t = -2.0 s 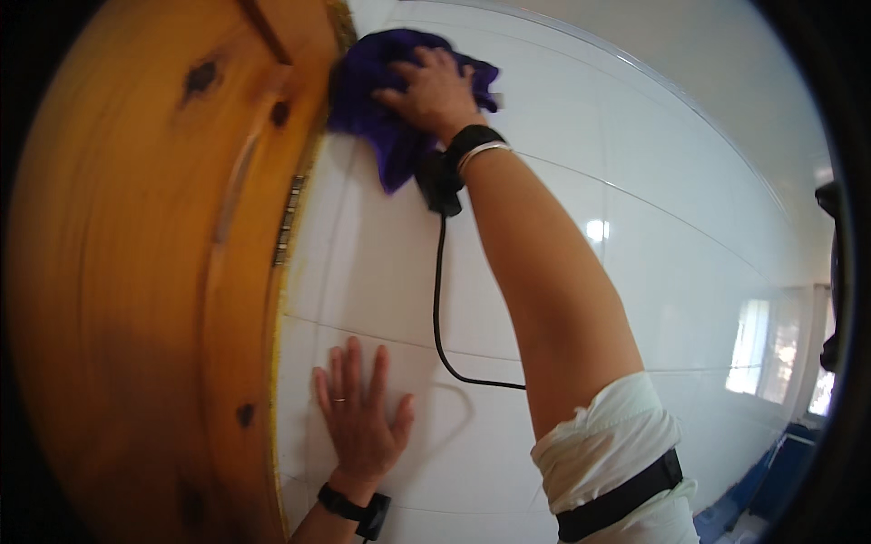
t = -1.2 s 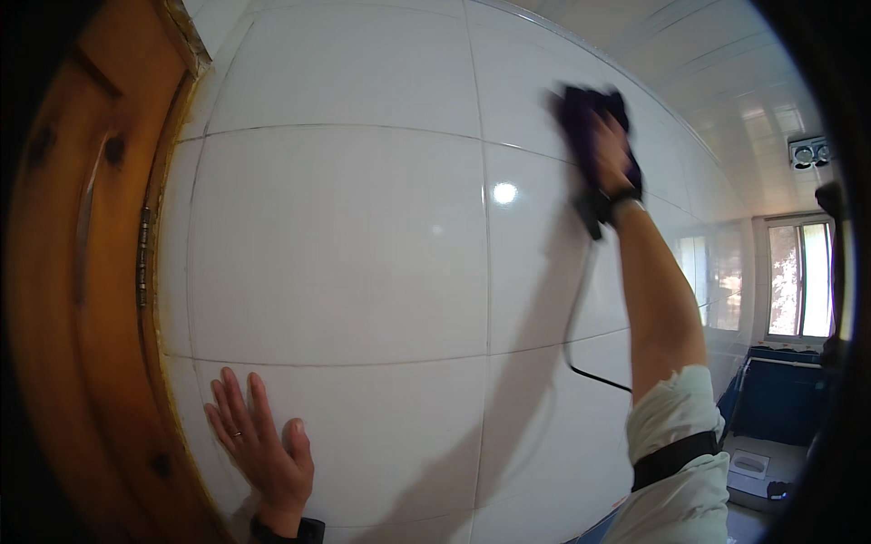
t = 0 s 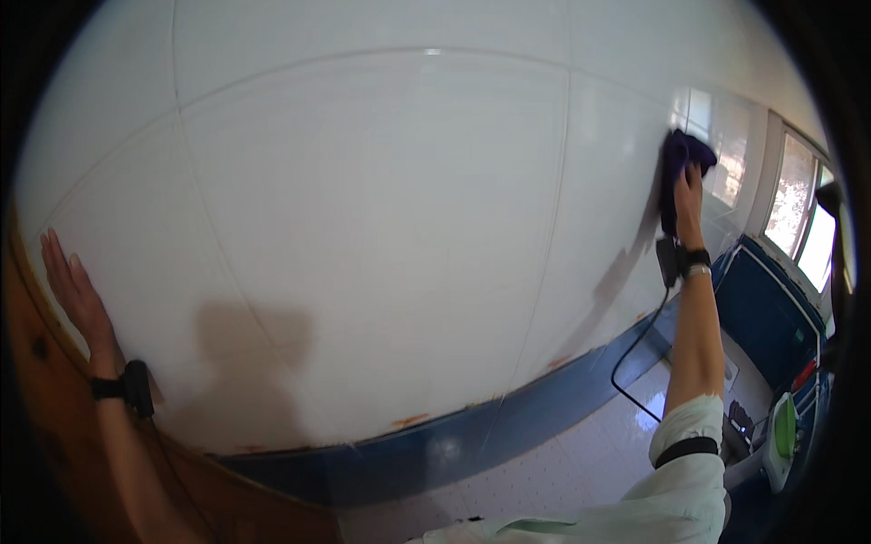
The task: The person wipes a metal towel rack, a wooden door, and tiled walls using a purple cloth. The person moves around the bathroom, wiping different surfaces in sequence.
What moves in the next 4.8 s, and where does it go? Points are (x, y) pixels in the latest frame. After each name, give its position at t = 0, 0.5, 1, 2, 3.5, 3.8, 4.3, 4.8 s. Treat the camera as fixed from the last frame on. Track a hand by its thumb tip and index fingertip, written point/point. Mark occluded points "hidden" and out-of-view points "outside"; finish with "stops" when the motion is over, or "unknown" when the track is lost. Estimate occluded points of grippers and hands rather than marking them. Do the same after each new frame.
purple cloth: (683, 167) (188, 368) (578, 310) (379, 436) (617, 291) (606, 317) (602, 337) (478, 366)
left hand: (72, 256)/(53, 228) (84, 273)/(69, 233) (80, 306)/(57, 275) (75, 297)/(61, 274) (133, 275)/(108, 235) (496, 200)/(549, 158) (514, 175)/(545, 137) (511, 178)/(546, 142)
right hand: (678, 167)/(683, 159) (195, 398)/(168, 383) (561, 310)/(584, 295) (382, 454)/(373, 442) (606, 296)/(618, 288) (584, 328)/(596, 317) (584, 343)/(601, 330) (476, 387)/(480, 380)

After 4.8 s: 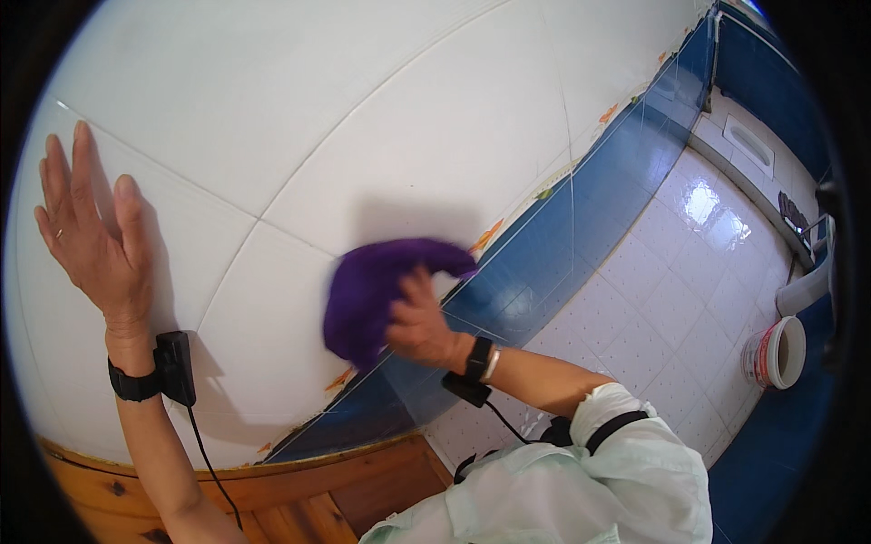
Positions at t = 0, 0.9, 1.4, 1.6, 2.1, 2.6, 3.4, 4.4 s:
purple cloth: (381, 290) (483, 178) (503, 153) (357, 253) (550, 67) hidden hidden hidden
left hand: (129, 175)/(100, 124) (137, 163)/(99, 114) (136, 161)/(102, 112) (131, 168)/(97, 117) (133, 194)/(96, 135) (150, 193)/(111, 140) (178, 208)/(128, 151) unknown
right hand: (393, 314)/(387, 308) (456, 181)/(487, 141) (452, 183)/(476, 146) (349, 296)/(335, 261) (513, 82)/(537, 46) unknown

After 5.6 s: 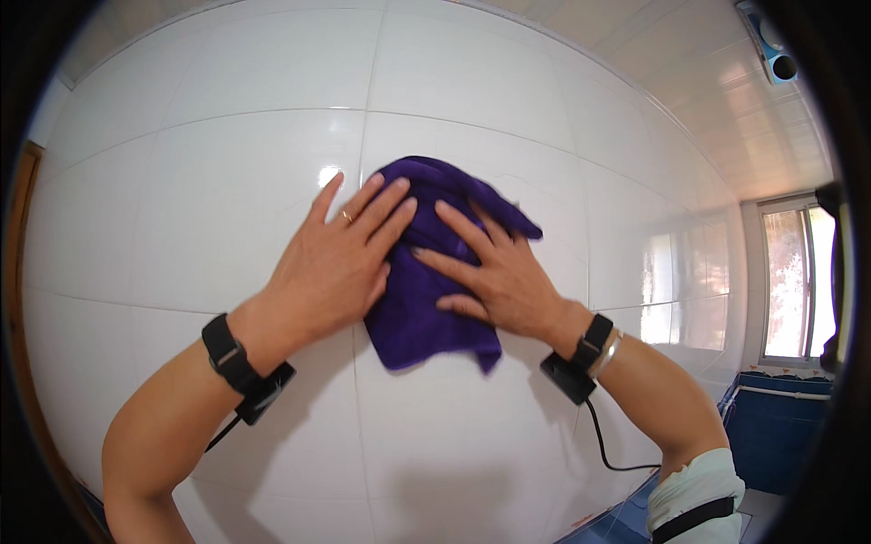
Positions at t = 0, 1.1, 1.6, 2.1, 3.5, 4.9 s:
purple cloth: (438, 261) hidden (444, 498) (572, 283) outside (414, 496)

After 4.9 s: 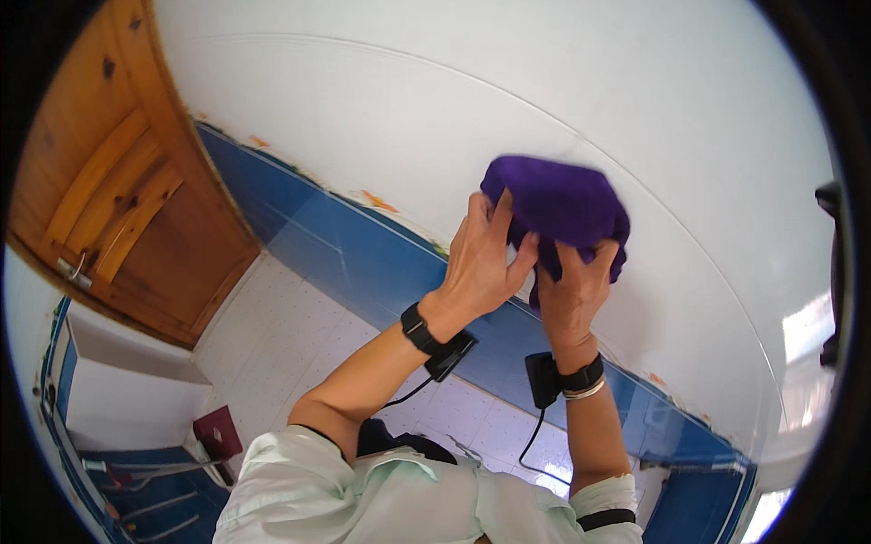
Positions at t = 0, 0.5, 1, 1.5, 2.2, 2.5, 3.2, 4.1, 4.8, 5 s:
purple cloth: (558, 209) (410, 229) (514, 197) (318, 134) (287, 103) (391, 222) (687, 248) (699, 307) (710, 371) (635, 312)
left hand: (520, 239)/(509, 198) (412, 253)/(407, 231) (546, 243)/(521, 183) (331, 117)/(295, 128) (296, 89)/(272, 91) (400, 213)/(381, 218) (660, 294)/(715, 273) (741, 221)/(774, 216) unknown
right hand: (546, 261)/(552, 236) (426, 279)/(411, 249) (688, 290)/(699, 259) (749, 290)/(781, 278) (755, 290)/(782, 282) (747, 288)/(778, 278) (680, 317)/(691, 302) (643, 298)/(670, 283) (716, 350)/(715, 363) (608, 281)/(609, 285)

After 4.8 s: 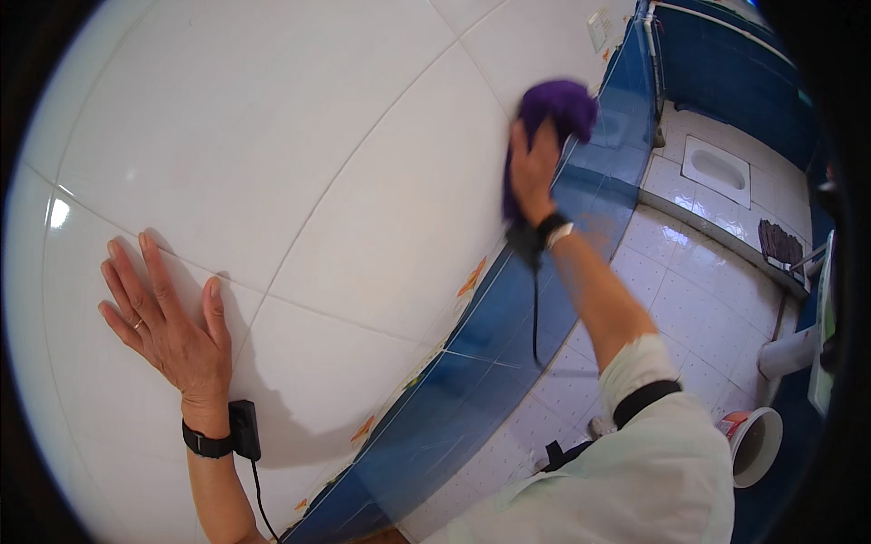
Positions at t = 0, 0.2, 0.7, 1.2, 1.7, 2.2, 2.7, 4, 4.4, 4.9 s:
purple cloth: (547, 129) (443, 266) (568, 135) (350, 268) (359, 148) outside (338, 14) (120, 66) hidden (245, 62)
right hand: (512, 126)/(538, 116) (391, 318)/(403, 306) (527, 123)/(544, 117) (328, 284)/(318, 235) (326, 231)/(310, 180) (298, 4)/outside (290, 55)/(271, 34) (122, 74)/(94, 52) unknown

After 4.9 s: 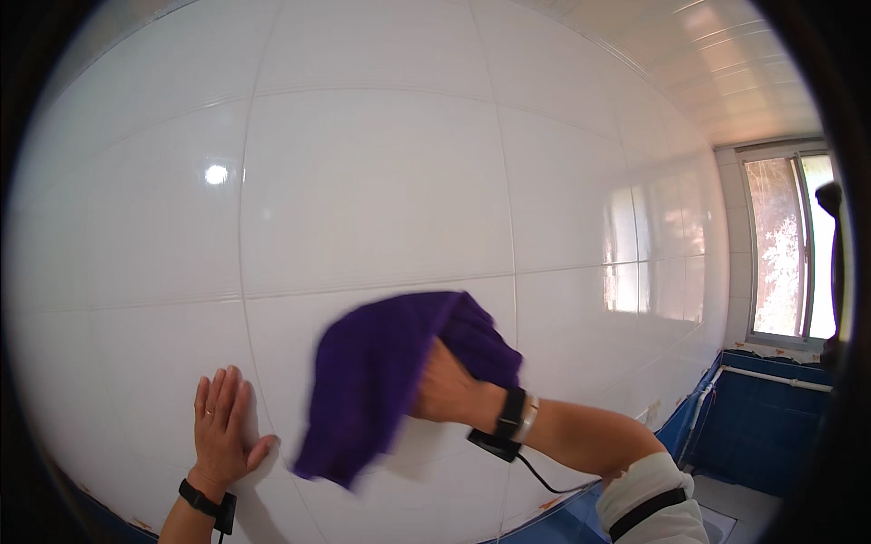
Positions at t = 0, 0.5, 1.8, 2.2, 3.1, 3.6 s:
purple cloth: (397, 367) (366, 21) (572, 205) (654, 299) (631, 411) (489, 518)
left hand: (267, 434)/(241, 383) (271, 451)/(238, 399) (237, 430)/(212, 375) unknown
right hand: (381, 385)/(362, 343) (336, 46)/(345, 18) (537, 159)/(535, 131) (630, 275)/(640, 272) (606, 407)/(619, 401) (438, 511)/(458, 502)

